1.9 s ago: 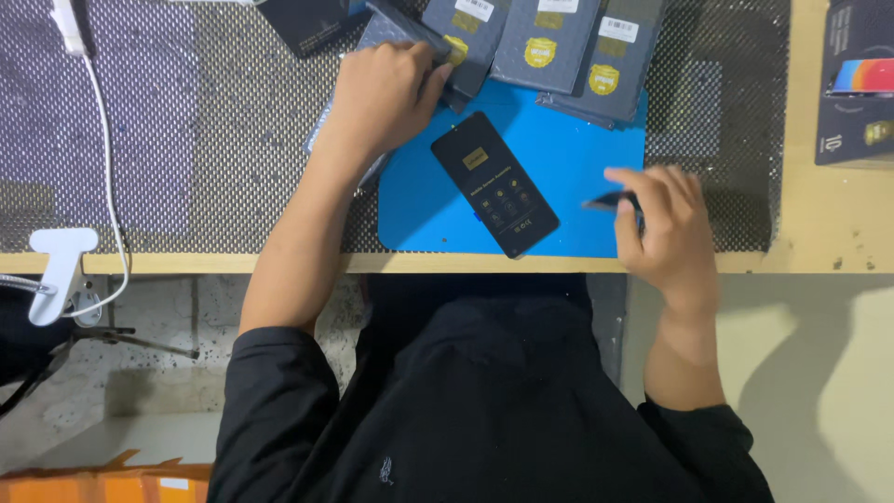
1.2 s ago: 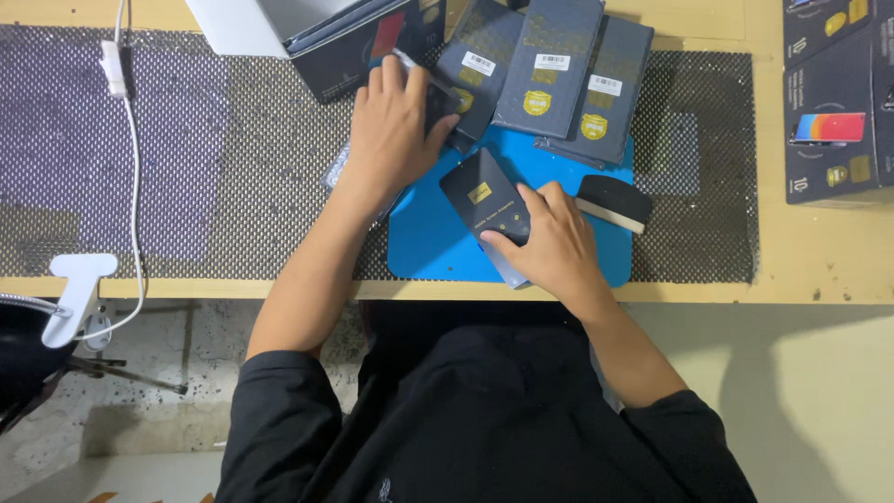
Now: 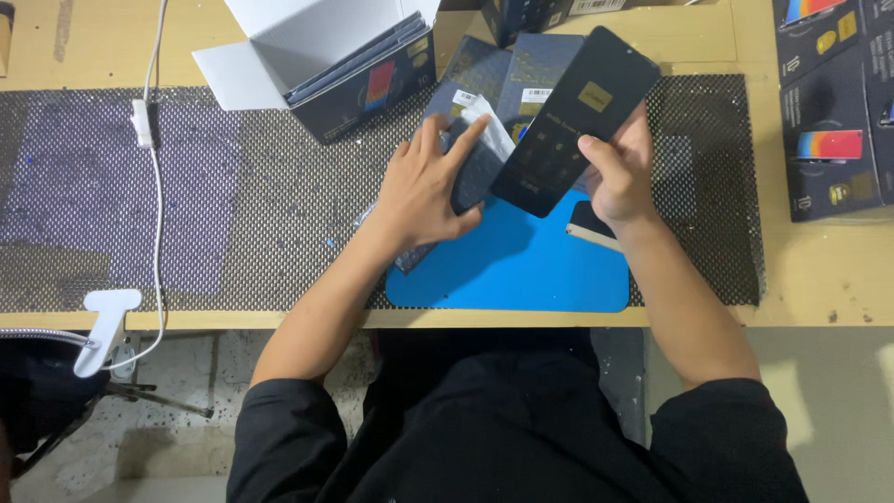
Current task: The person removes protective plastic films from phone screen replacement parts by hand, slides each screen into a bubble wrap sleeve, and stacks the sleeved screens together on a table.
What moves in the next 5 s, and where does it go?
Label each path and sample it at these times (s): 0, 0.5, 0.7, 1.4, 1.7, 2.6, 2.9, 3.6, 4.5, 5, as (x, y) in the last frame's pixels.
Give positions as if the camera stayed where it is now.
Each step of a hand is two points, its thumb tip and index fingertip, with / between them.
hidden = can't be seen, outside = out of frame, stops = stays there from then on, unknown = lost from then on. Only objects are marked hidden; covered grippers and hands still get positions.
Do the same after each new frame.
black phone screen: (576, 122) (609, 91) (616, 95) (604, 99) (598, 105) (526, 138) (521, 132) (524, 143) hidden hidden
grey bubble wrap sleeve: (458, 179) (473, 187) (477, 187) (479, 185) (479, 185) (478, 186) (475, 185) (478, 191) (484, 191) (498, 212)
left hand: (483, 207)/(483, 116) (480, 218)/(488, 116) (480, 228)/(487, 125) (491, 217)/(493, 114) (493, 215)/(494, 116) (498, 205)/(485, 115) (497, 200)/(480, 113) (504, 227)/(485, 111) (490, 174)/(467, 93) (464, 165)/(478, 159)
right hand: (585, 136)/(608, 74) (613, 107)/(668, 65) (624, 102)/(672, 68) (604, 122)/(669, 78) (597, 124)/(650, 75) (564, 140)/(556, 110) (567, 137)/(592, 88) (579, 149)/(589, 101) (525, 162)/(534, 116) (558, 170)/(522, 149)

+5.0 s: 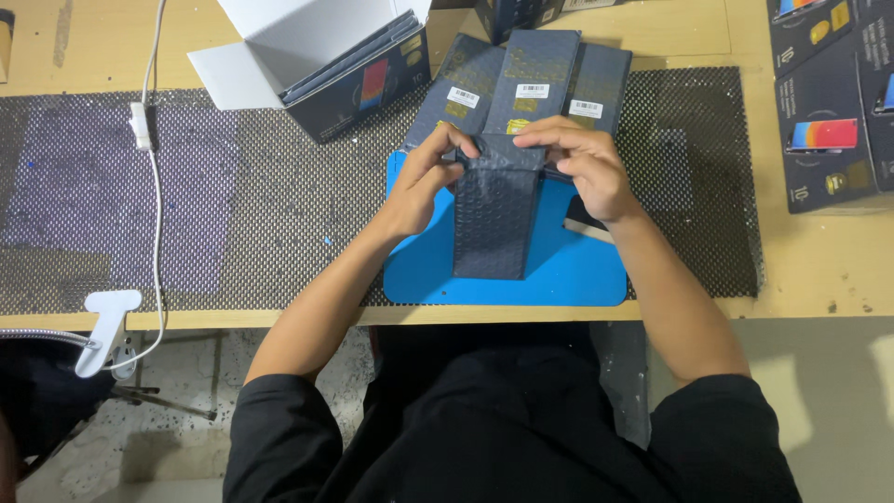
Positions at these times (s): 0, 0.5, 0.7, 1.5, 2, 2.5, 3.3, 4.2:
grey bubble wrap sleeve: (496, 207) (492, 211) (493, 165) (380, 45) (353, 63) stops
small pile of sleeved screens: (460, 95) (460, 95) (460, 95) (460, 95) (460, 95) (460, 95) (446, 107) (468, 79)
sleeved screen with barcode label: (534, 89) (534, 89) (534, 89) (534, 89) (534, 89) (534, 89) (530, 92) (598, 88)
left hand: (462, 160)/(476, 154) (474, 153)/(464, 113) (477, 163)/(473, 138) (379, 54)/(347, 49) (467, 148)/(434, 104) (462, 181)/(436, 121) (452, 159)/(425, 140) (455, 125)/(444, 94)
right hand: (556, 164)/(520, 143) (509, 148)/(505, 163) (543, 123)/(535, 131) (521, 152)/(507, 146) (490, 184)/(484, 177) (499, 170)/(492, 170) (526, 139)/(538, 119) (642, 105)/(634, 88)

